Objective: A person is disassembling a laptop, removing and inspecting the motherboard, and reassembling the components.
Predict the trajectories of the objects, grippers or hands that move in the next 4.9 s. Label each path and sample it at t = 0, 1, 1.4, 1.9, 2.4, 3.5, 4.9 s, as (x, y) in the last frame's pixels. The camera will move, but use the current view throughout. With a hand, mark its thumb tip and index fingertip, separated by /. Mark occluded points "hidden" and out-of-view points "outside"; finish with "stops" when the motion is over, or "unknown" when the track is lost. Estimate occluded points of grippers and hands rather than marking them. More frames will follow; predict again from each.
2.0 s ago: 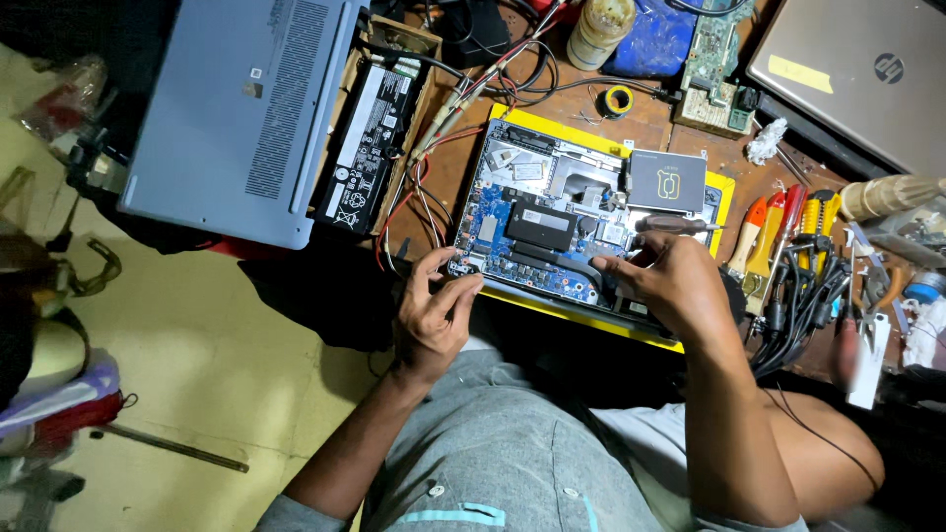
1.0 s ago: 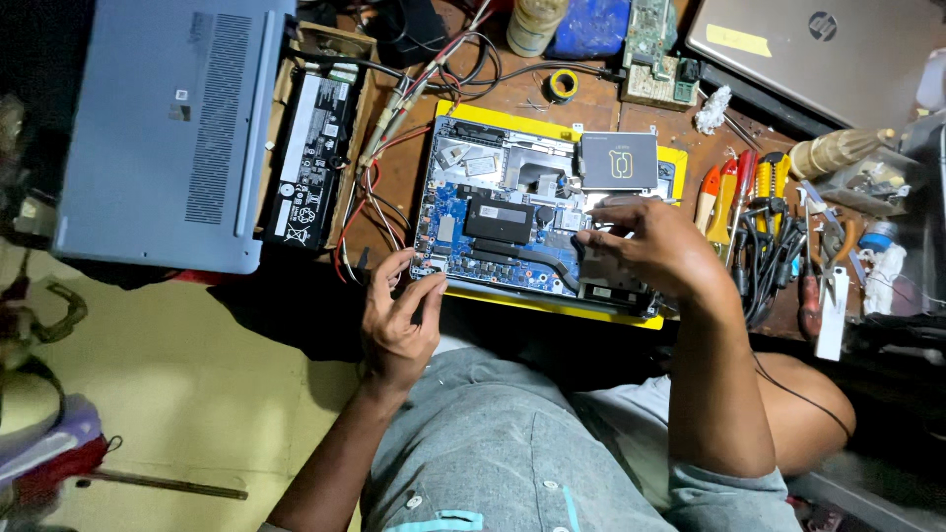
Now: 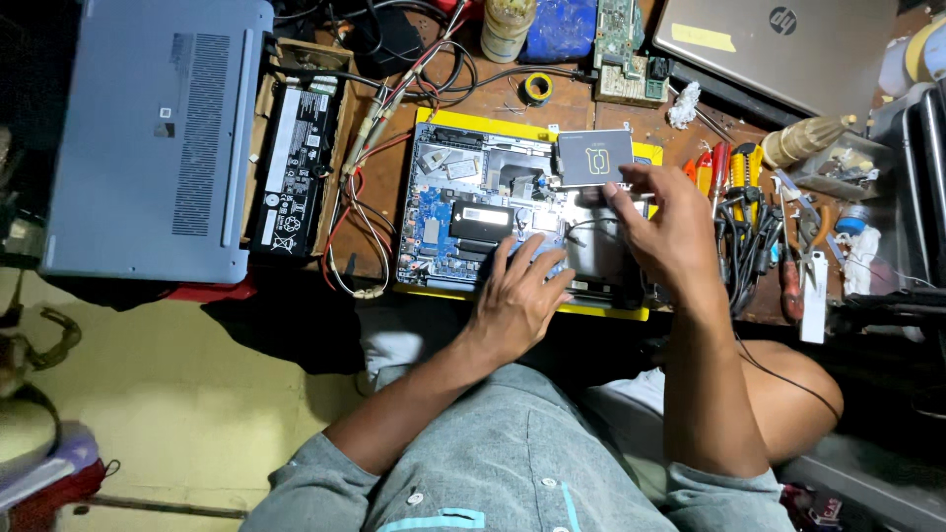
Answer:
laptop cooling fan, black and silver: (664, 265) (664, 265) (664, 265) (664, 265) (664, 265) (664, 265) (666, 286)
blue laptop motherboard with heat pipe: (476, 236) (477, 241) (480, 242) (478, 243) (477, 242) (476, 241) (497, 238)
left hand: (568, 292)/(569, 275) (412, 238)/(402, 227) (411, 240)/(404, 227) (409, 240)/(401, 227) (407, 239)/(401, 226) (418, 223)/(406, 213) (511, 242)/(506, 225)
right hand: (607, 188)/(620, 170) (566, 297)/(568, 286) (574, 293)/(579, 283) (576, 297)/(578, 281) (582, 296)/(576, 284) (515, 285)/(507, 249) (665, 263)/(661, 247)

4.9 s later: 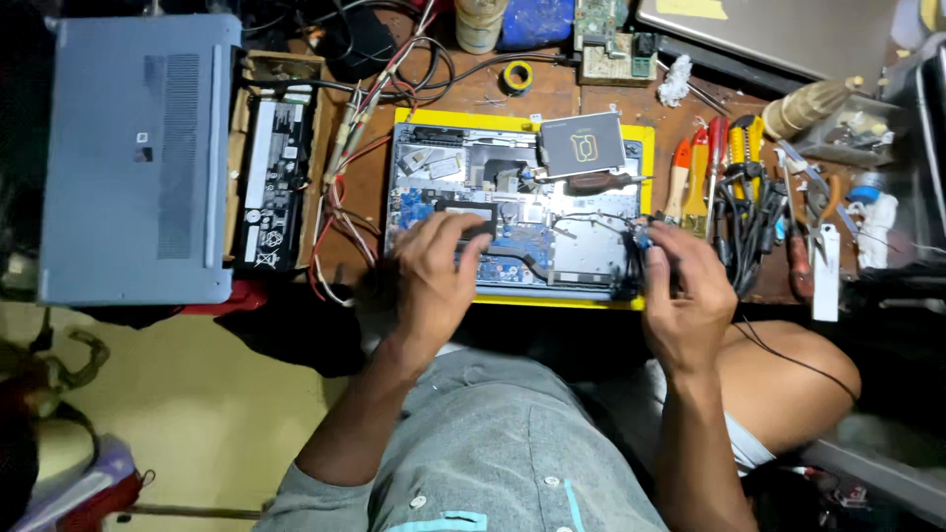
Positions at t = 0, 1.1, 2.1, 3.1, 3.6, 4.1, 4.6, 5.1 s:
laptop cooling fan, black and silver: (655, 270) (666, 265) hidden (539, 261) stops
left hand: (488, 239)/(482, 221) (620, 235)/(621, 234) (622, 237)/(603, 238) (637, 251)/(612, 266) (625, 253)/(608, 265) (627, 240)/(616, 251) (628, 240)/(614, 253) (628, 251)/(613, 269)
right hand: (650, 247)/(644, 231) (681, 287)/(703, 281) (693, 274)/(688, 261) (659, 275)/(652, 252) (640, 276)/(648, 257) (638, 275)/(649, 255) (639, 275)/(653, 255) (645, 282)/(663, 255)

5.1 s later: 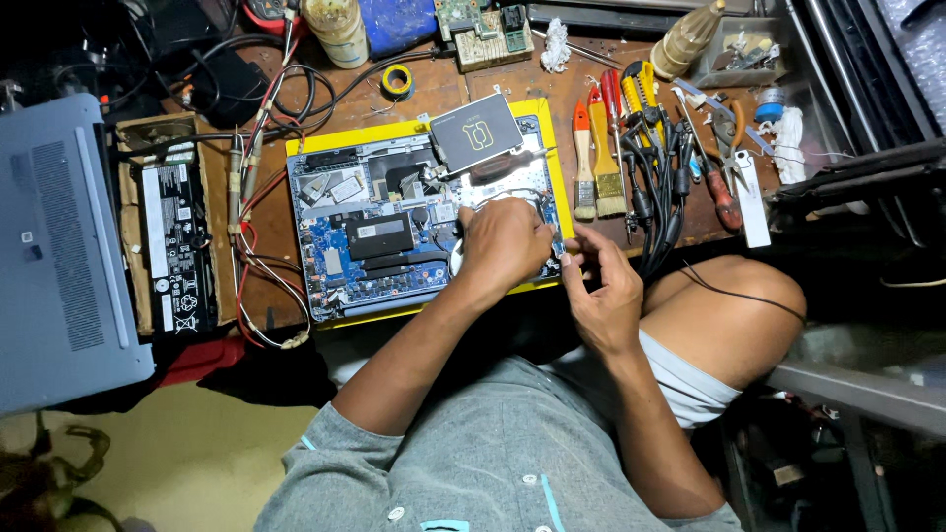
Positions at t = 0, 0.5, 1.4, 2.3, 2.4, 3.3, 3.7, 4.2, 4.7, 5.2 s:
left hand: (545, 229)/(537, 249) (543, 229)/(533, 242) (545, 226)/(541, 239) (543, 225)/(533, 242) (543, 226)/(534, 242) (550, 225)/(535, 232) (550, 225)/(537, 230) (548, 225)/(537, 233) (546, 225)/(536, 233) (544, 228)/(540, 243)
right hand: (564, 256)/(574, 226) (586, 252)/(577, 228) (578, 251)/(571, 232) stops

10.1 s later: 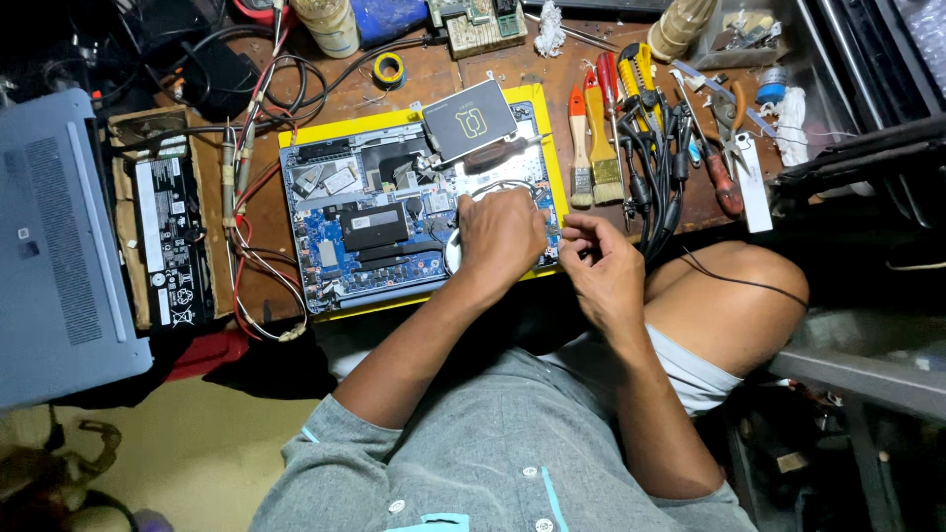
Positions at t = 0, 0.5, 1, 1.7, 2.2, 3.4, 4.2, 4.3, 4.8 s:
left hand: (541, 215)/(529, 224) (540, 211)/(529, 190) (534, 219)/(553, 209) (520, 230)/(546, 228) (514, 235)/(546, 226) (400, 211)/(393, 187) (261, 255)/(263, 233) (256, 274)/(256, 253) (291, 315)/(287, 297)
right hand: (561, 243)/(561, 220) (560, 232)/(547, 204) (576, 236)/(554, 214) (540, 249)/(556, 214) (546, 233)/(558, 223) (551, 228)/(558, 212) (545, 230)/(562, 216) (543, 217)/(564, 201) (348, 292)/(326, 280)

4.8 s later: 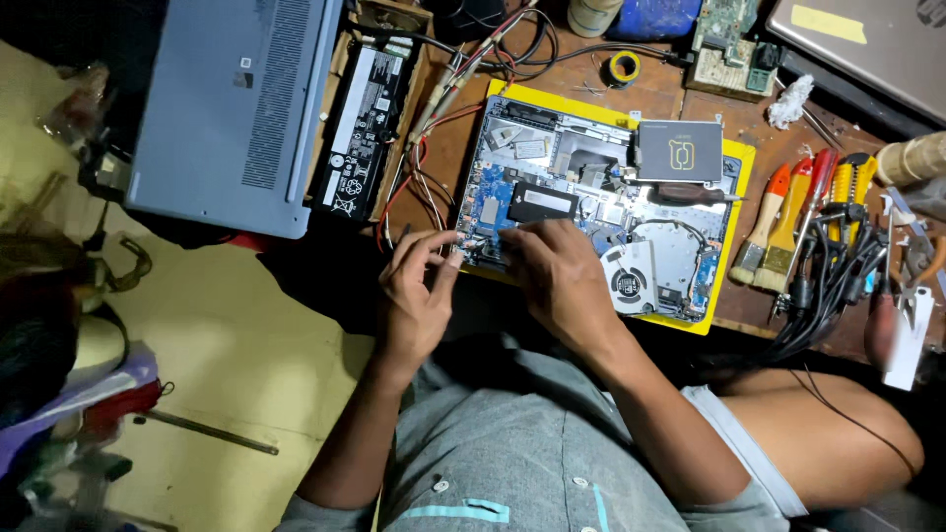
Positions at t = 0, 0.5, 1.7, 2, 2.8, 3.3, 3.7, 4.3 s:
left hand: (455, 251)/(457, 233) (482, 257)/(476, 253) (491, 266)/(487, 266) (484, 270)/(488, 266) (485, 260)/(488, 245) (478, 246)/(471, 243) stops
right hand: (510, 256)/(499, 235) (506, 248)/(501, 233) (500, 277)/(508, 258) (494, 269)/(501, 256) (501, 259)/(510, 237) (514, 254)/(521, 240) (500, 257)/(503, 246) (500, 259)/(493, 249)

